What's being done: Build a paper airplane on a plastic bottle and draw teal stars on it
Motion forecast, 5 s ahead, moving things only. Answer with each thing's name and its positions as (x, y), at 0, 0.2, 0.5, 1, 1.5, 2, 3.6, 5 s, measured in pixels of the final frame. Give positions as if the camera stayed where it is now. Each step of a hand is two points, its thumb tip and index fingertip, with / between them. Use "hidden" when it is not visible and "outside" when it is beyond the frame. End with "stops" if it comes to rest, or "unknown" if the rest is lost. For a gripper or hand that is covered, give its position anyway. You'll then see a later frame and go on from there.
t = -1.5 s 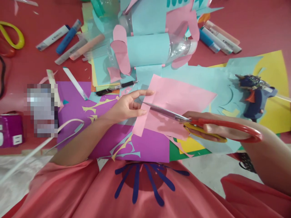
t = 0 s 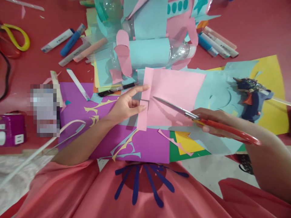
red and yellow scissors: (196, 118) (206, 114) (213, 108) (215, 108) stops
short pink paper strip: (147, 84) (148, 84) (128, 93) hidden hidden hidden hidden hidden
blue hot glue gun: (254, 97) (254, 97) (254, 97) (254, 97) (263, 95) hidden (209, 89) (193, 93)
plastic bottle airplane with paper wings: (150, 53) (150, 53) (150, 53) (150, 53) (154, 55) (155, 59) hidden (161, 68)
left hand: (146, 108)/(150, 89) (147, 110)/(153, 91) (141, 105)/(152, 94) (115, 68)/(99, 48) (134, 78)/(120, 52) (137, 80)/(124, 58) unknown
right hand: (198, 130)/(189, 122) (202, 122)/(199, 115) (209, 118)/(213, 105) (255, 113)/(265, 120) (251, 107)/(256, 109) unknown

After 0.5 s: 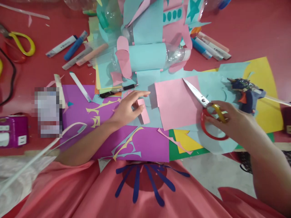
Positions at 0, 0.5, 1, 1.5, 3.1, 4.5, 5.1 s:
blue hot glue gun: (248, 94) (248, 94) (254, 94) hidden (201, 87) (188, 92) (197, 88)
plastic bottle airplane with paper wings: (148, 58) (148, 58) (152, 59) (153, 62) hidden (159, 70) (158, 70)
left hand: (141, 106)/(151, 95) (116, 71)/(101, 53) (134, 80)/(120, 56) (137, 82)/(124, 61) unknown
right hand: (206, 117)/(210, 105) (251, 111)/(260, 117) (246, 105)/(251, 107) unknown

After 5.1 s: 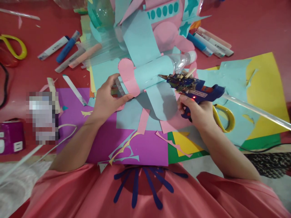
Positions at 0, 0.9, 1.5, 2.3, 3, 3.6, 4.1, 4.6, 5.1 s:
blue hot glue gun: (196, 91) (205, 86) (184, 98) (195, 92) (206, 87) (220, 82) (232, 91) (239, 98) (243, 103)
plastic bottle airplane with paper wings: (153, 71) (153, 71) (153, 71) (153, 71) (153, 71) (148, 70) (137, 66) (139, 66) (141, 68)
left hand: (137, 95)/(124, 78) (136, 95)/(123, 79) (137, 95)/(123, 80) (137, 96)/(124, 78) (138, 95)/(124, 78) (129, 89)/(117, 70) (115, 77)/(106, 62) (117, 78)/(108, 62) (119, 81)/(109, 63)
right hand: (178, 96)/(182, 106) (187, 92)/(190, 101) (167, 105)/(172, 112) (177, 97)/(182, 106) (188, 93)/(190, 101) (202, 91)/(197, 92) unknown

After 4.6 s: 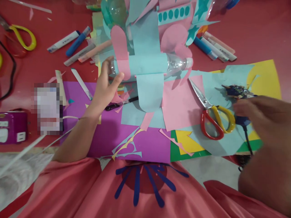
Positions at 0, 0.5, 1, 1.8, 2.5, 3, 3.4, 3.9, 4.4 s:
short pink paper strip: (147, 121) (143, 121) (144, 127) (183, 49) (180, 57) (176, 56) (157, 72) (155, 74) (157, 74)
blue hot glue gun: (243, 99) (249, 100) stops
plastic bottle airplane with paper wings: (148, 64) (150, 66) (150, 65) (154, 68) (156, 72) stops
left hand: (127, 74)/(119, 58) (128, 77)/(119, 59) (128, 77)/(120, 58) (128, 82)/(121, 62) (131, 88)/(123, 66) (132, 93)/(136, 76) (137, 94)/(141, 77) (142, 96)/(144, 79) (141, 95)/(143, 79)
right hand: (235, 104)/(236, 107) (147, 118)/(141, 118) (146, 120)/(140, 121) (185, 50)/(191, 50) (175, 49)/(188, 55) (181, 49)/(185, 47) (157, 65)/(166, 66) (155, 67)/(162, 68) (177, 68)/(176, 66)

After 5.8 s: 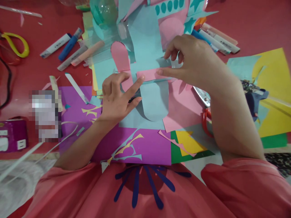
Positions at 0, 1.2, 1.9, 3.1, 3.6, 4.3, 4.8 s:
short pink paper strip: (152, 75) (152, 76) (153, 75) (152, 76) (152, 76) (152, 65) (149, 66)
plastic bottle airplane with paper wings: (150, 71) (150, 71) (150, 71) (150, 71) (150, 71) (150, 62) (147, 60)
left hand: (142, 100)/(141, 78) (144, 101)/(142, 80) (141, 98)/(142, 77) (146, 105)/(141, 79) (149, 101)/(147, 79) (107, 80)/(117, 68) (85, 100)/(74, 88)
right hand: (159, 74)/(173, 62) (148, 75)/(162, 64) (171, 69)/(173, 64) (169, 74)/(175, 64) (147, 75)/(169, 67) (175, 77)/(168, 59) (175, 77)/(168, 46)

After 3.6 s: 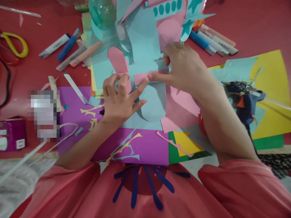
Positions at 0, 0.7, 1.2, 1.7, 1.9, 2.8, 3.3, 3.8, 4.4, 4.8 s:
short pink paper strip: (150, 77) (150, 67) (148, 67) (149, 75) (149, 75) (149, 75) (149, 75) (149, 75) (149, 78) (152, 86)
plastic bottle airplane with paper wings: (148, 71) (148, 63) (146, 61) (147, 64) (147, 64) (147, 64) (147, 64) (147, 64) (147, 67) (148, 75)
white marker with teal tip: (75, 88) (75, 88) (74, 86) (54, 69) (138, 97) (176, 112) (182, 101) (185, 96) (181, 92) (168, 97)
clear marker cap: hidden hidden hidden hidden hidden (143, 113) (86, 102) (83, 100) stops
black pen: (104, 111) (104, 111) (104, 111) (104, 111) (104, 111) (104, 111) (120, 104) (94, 106) stops
curved pink paper scrap: hidden (121, 98) (121, 98) (121, 98) (121, 98) (121, 98) (120, 109) (98, 110) stops
left hand: (147, 102)/(145, 80) (105, 82)/(115, 69) (84, 101)/(73, 89) (68, 93)/(54, 75) (127, 112)/(134, 97) (139, 116)/(147, 107) (116, 107)/(116, 104) (137, 116)/(142, 104) (159, 128)/(161, 112) (160, 131)/(160, 115)
right hand: (145, 76)/(167, 69) (173, 78)/(166, 61) (173, 78)/(167, 47) (187, 79)/(179, 80) (150, 115)/(148, 108) (171, 105)/(153, 104) (186, 90)/(168, 97) (196, 82)/(177, 93) (187, 76)/(172, 90) (153, 100)/(153, 98)

